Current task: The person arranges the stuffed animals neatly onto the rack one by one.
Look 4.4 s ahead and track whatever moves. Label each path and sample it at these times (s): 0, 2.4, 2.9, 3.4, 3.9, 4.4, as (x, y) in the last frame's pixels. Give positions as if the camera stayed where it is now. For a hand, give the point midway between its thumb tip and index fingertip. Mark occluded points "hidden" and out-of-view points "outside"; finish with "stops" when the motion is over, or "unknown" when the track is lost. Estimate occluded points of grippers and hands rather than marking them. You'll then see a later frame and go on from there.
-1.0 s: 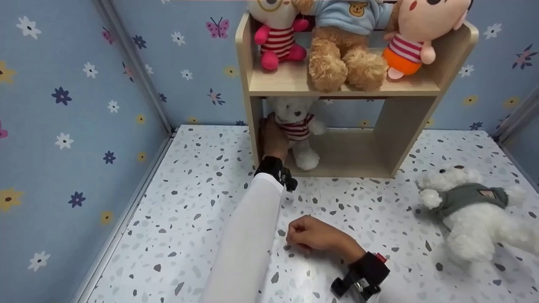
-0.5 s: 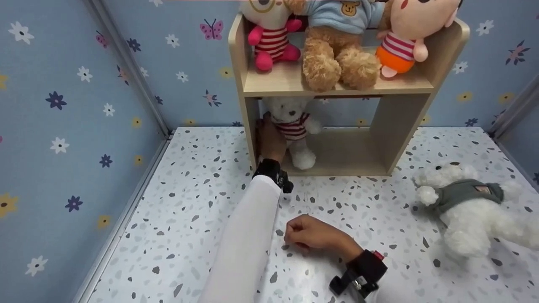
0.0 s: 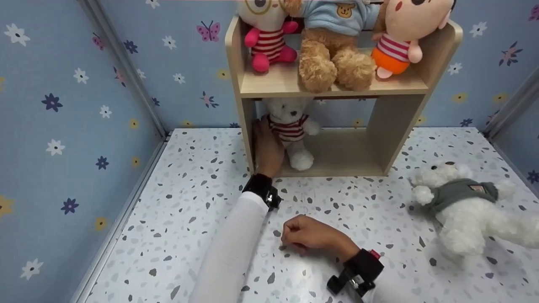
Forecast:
left hand: (265, 119) (366, 171) (362, 165) (364, 164) (370, 170) (372, 174)

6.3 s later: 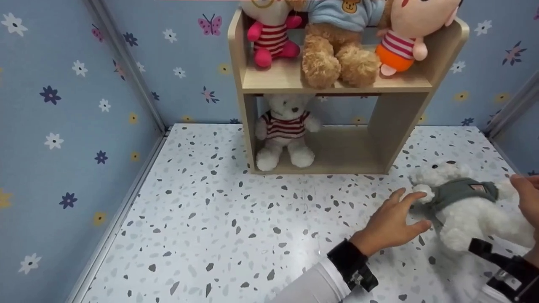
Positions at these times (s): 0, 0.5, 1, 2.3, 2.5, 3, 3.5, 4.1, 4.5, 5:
white teddy bear in green shirt: (463, 197) (467, 196) (457, 194) (453, 193) (451, 192) (450, 190) (450, 188) (444, 187) (436, 190) (425, 191)
left hand: (422, 203) (427, 203) (437, 219) (430, 219) (429, 219) (428, 217) (430, 216) (426, 215) (424, 218) (422, 225)

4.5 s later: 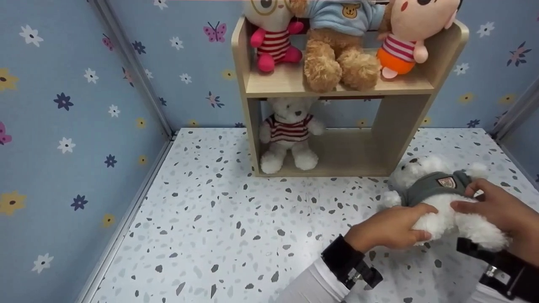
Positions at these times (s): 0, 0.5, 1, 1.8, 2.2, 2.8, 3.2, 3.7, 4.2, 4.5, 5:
white teddy bear in green shirt: (436, 189) (425, 191) (417, 191) (413, 191) (407, 190) (400, 186) (396, 185) (393, 181) (391, 177) (389, 175) (385, 172)
left hand: (428, 220) (426, 226) (423, 229) (423, 231) (421, 232) (411, 229) (406, 227) (401, 224) (396, 219) (393, 216) (388, 213)
right hand: (452, 196) (438, 197) (430, 196) (429, 196) (424, 195) (416, 192) (412, 191) (409, 189) (408, 186) (406, 184) (401, 180)

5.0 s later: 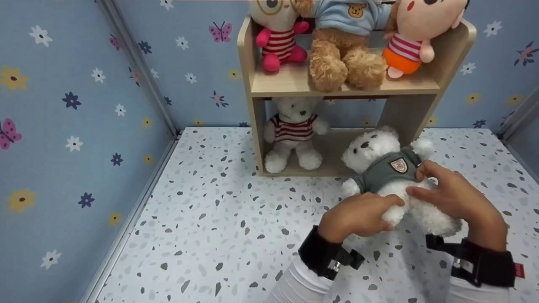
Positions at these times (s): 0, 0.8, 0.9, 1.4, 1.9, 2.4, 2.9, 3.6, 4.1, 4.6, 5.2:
white teddy bear in green shirt: (390, 172) (387, 168) (387, 168) (384, 165) (384, 162) (385, 158) (385, 157) (382, 155) (381, 153) (379, 150) (376, 146)
left hand: (393, 213) (389, 206) (389, 206) (383, 199) (381, 191) (378, 181) (379, 183) (377, 183) (374, 180) (369, 176) (360, 171)
right hand: (406, 180) (403, 176) (402, 176) (399, 174) (398, 172) (399, 170) (399, 169) (397, 167) (395, 165) (393, 164) (389, 161)

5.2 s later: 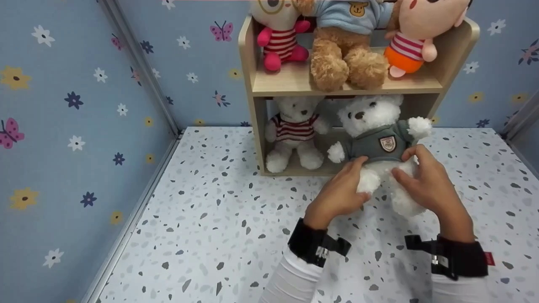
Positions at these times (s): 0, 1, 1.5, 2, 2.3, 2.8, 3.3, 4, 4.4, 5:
white teddy bear in green shirt: (377, 146) (366, 140) (365, 141) (366, 142) (365, 143) (365, 145) (363, 147) (362, 152) stops
left hand: (362, 171) (350, 165) (349, 166) (349, 168) (349, 169) (349, 170) (347, 171) (345, 175) stops
right hand: (391, 161) (377, 161) (376, 159) (374, 160) (375, 161) (376, 161) (375, 164) (373, 170) stops

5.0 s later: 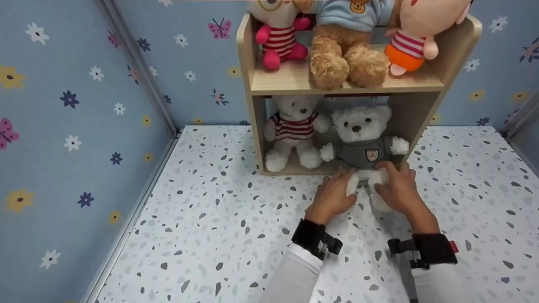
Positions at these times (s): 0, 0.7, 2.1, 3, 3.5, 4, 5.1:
white teddy bear in green shirt: (363, 153) (364, 153) (362, 143) (363, 138) (364, 134) stops
right hand: (371, 171) (370, 170) (363, 173) stops

